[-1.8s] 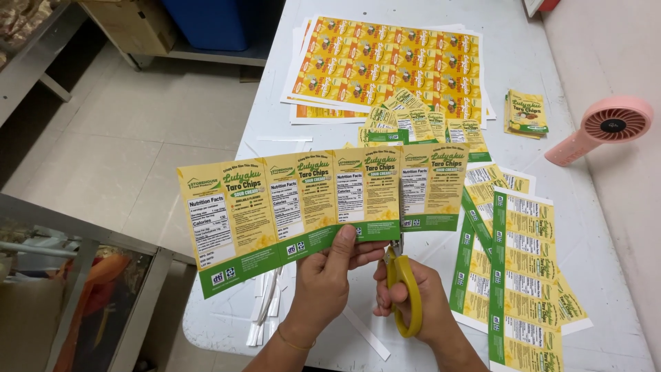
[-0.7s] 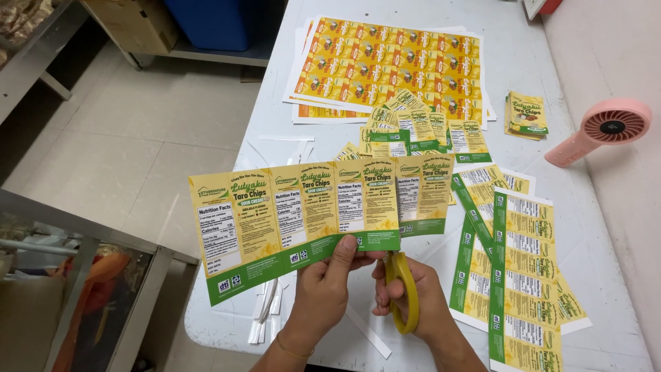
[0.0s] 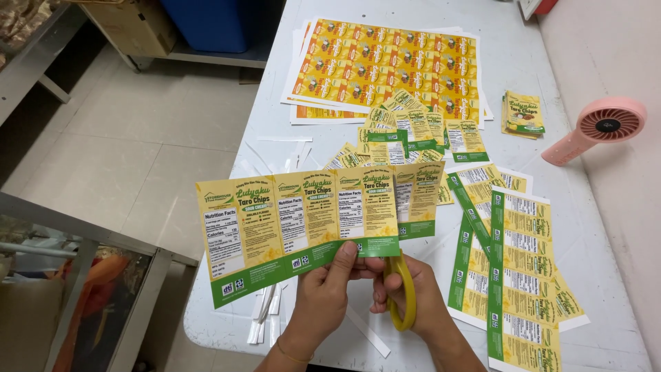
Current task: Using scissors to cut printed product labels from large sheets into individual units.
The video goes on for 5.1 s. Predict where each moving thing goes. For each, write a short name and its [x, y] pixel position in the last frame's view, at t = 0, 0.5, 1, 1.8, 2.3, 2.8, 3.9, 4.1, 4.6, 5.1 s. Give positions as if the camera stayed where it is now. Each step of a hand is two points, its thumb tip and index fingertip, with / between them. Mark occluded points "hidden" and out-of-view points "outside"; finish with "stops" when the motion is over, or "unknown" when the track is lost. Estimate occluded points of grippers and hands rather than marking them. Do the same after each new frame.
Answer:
yellow-handled scissors: [399, 270] [392, 259] [402, 251] [380, 326] [373, 297] [375, 291] stops
green and yellow taro chips label strip: [322, 227] [303, 220] [289, 262] [287, 208] [322, 210] stops
left hand: [352, 246]/[376, 261] [345, 242]/[368, 258] [337, 284]/[344, 280] [320, 237]/[323, 220] [345, 242]/[349, 234] [347, 243]/[353, 235] stops
right hand: [382, 275]/[366, 262] [379, 261]/[361, 261] [369, 278]/[375, 264] [398, 362]/[356, 334] [385, 330]/[352, 312] [385, 324]/[354, 309] [380, 321]/[354, 309] [380, 322]/[357, 308] [371, 321]/[359, 308] [367, 322]/[361, 310]

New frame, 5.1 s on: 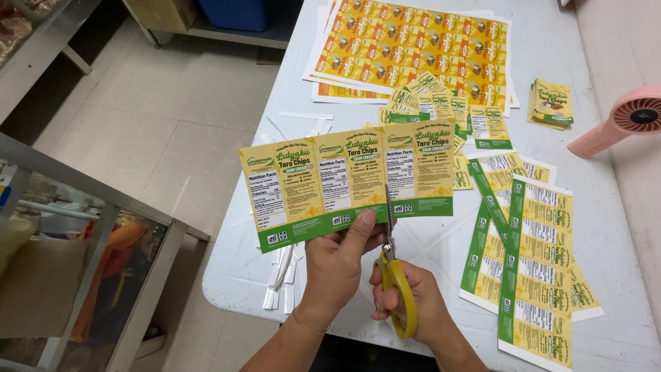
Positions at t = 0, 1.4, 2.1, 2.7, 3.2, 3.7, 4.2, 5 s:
yellow-handled scissors: [391, 262] [403, 264] [408, 266] [405, 261] [410, 253] [407, 240] [430, 219] [388, 284]
green and yellow taro chips label strip: [349, 181] [374, 197] [379, 208] [376, 204] [351, 205] [350, 194] [352, 210] [361, 165]
left hand: [370, 216]/[375, 205] [341, 223]/[334, 203] [346, 232]/[337, 211] [345, 228]/[336, 209] [346, 226]/[341, 210] [347, 213]/[344, 200] [351, 236]/[349, 221] [336, 205]/[343, 191]
right hand: [380, 293]/[373, 284] [388, 282]/[383, 277] [393, 277]/[385, 270] [386, 270]/[383, 268] [390, 258]/[382, 256] [383, 239]/[384, 252] [389, 245]/[400, 237] [402, 318]/[364, 300]

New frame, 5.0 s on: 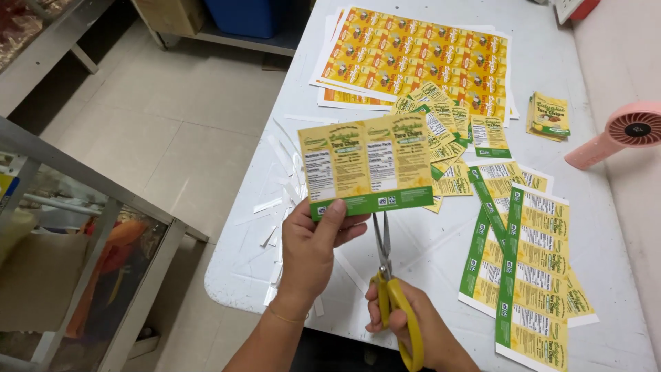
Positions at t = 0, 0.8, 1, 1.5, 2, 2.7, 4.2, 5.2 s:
yellow-handled scissors: [388, 283] [389, 266] [388, 266] [388, 267] [388, 266] [388, 264] [399, 272] [395, 276]
green and yellow taro chips label strip: [367, 165] [379, 179] [379, 179] [379, 180] [381, 179] [381, 177] [398, 208] [367, 214]
left hand: [342, 203]/[347, 191] [354, 215]/[359, 203] [354, 215]/[359, 202] [355, 217]/[360, 205] [356, 217]/[361, 204] [356, 215]/[361, 202] [367, 240]/[373, 226] [367, 245]/[372, 232]
right hand: [403, 315]/[364, 300] [401, 298]/[364, 283] [400, 297]/[363, 284] [394, 295]/[364, 285] [393, 296]/[367, 287] [376, 290]/[371, 287] [401, 291]/[372, 283] [384, 286]/[373, 284]

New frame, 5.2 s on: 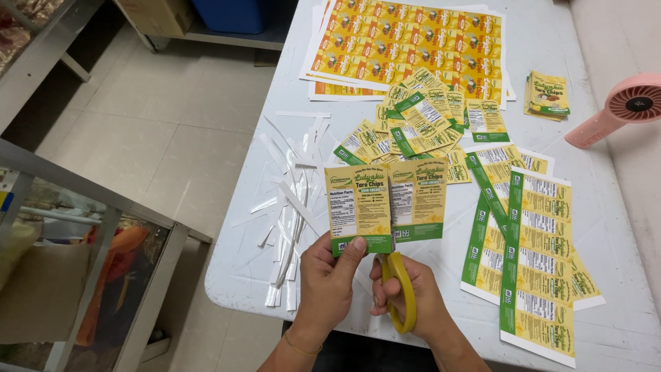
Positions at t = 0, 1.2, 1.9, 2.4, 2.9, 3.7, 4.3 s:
yellow-handled scissors: [395, 269] [464, 273] [555, 344] outside outside outside [516, 258]
green and yellow taro chips label strip: [359, 209] [370, 154] [358, 158] [360, 177] stops
green and yellow taro chips label strip with white margins: [539, 262] [539, 262] [539, 262] [539, 262] [543, 263] outside [391, 258]
left hand: [362, 240]/[368, 226] [362, 176]/[369, 177] [387, 166]/[349, 155] outside/[547, 304] outside/[541, 296] outside [320, 342]/[353, 304]
right hand: [383, 280]/[373, 277] [498, 291]/[436, 300] outside/[510, 352] outside outside outside/[595, 367] [440, 260]/[470, 243]

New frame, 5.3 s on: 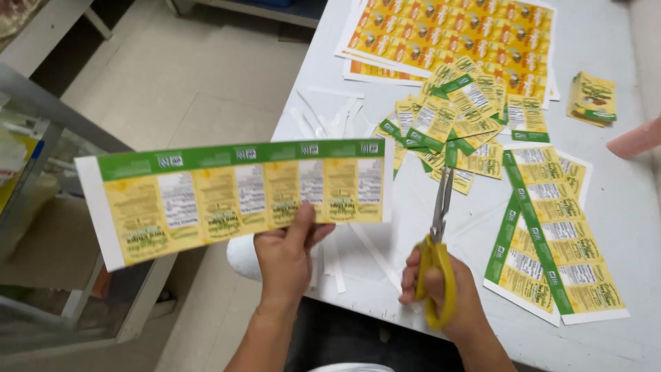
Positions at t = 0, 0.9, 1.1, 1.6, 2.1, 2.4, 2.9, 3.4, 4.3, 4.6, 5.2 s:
yellow-handled scissors: [436, 246] [383, 259] [377, 256] [374, 252] stops
green and yellow taro chips label strip with white margins: [240, 196] [220, 205] [218, 208] [214, 216] [209, 220] stops
left hand: [308, 207]/[298, 189] [296, 213]/[273, 190] [294, 215]/[276, 194] [291, 216]/[273, 196] [290, 217]/[273, 198] [288, 217]/[269, 198] [288, 219]/[266, 198] [287, 220]/[260, 197] [287, 219]/[271, 200] [288, 220]/[264, 197] [287, 223]/[270, 201]
right hand: [422, 270]/[408, 265] [394, 283]/[358, 273] [389, 279]/[354, 271] [382, 277]/[352, 268] [379, 276]/[351, 268] [379, 277]/[350, 268] [378, 277]/[349, 269] [375, 275]/[349, 268] [368, 276]/[355, 272] [369, 278]/[358, 274] [363, 279]/[359, 277]

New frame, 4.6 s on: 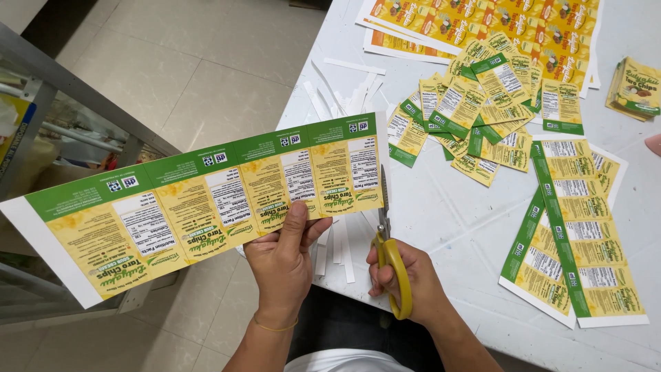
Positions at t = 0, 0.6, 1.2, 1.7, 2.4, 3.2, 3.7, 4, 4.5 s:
yellow-handled scissors: [386, 242] [386, 244] [390, 246] [390, 245] [389, 245] [386, 245] [382, 245] [425, 220] [474, 207]
green and yellow taro chips label strip with white margins: [211, 202] [211, 204] [227, 222] [227, 222] [232, 231] [229, 242] [221, 242] [234, 221] [275, 185]
left hand: [301, 207]/[275, 180] [300, 210]/[281, 184] [307, 229]/[287, 200] [308, 228]/[285, 200] [307, 237]/[289, 209] [306, 249]/[282, 218] [297, 247]/[278, 221] [312, 237]/[294, 209] [330, 208]/[334, 198]
right hand: [384, 272]/[369, 264] [376, 271]/[370, 268] [383, 272]/[369, 266] [378, 272]/[371, 267] [381, 269]/[366, 264] [378, 268]/[363, 263] [374, 266]/[366, 271] [384, 252]/[392, 235] [424, 233]/[430, 229]

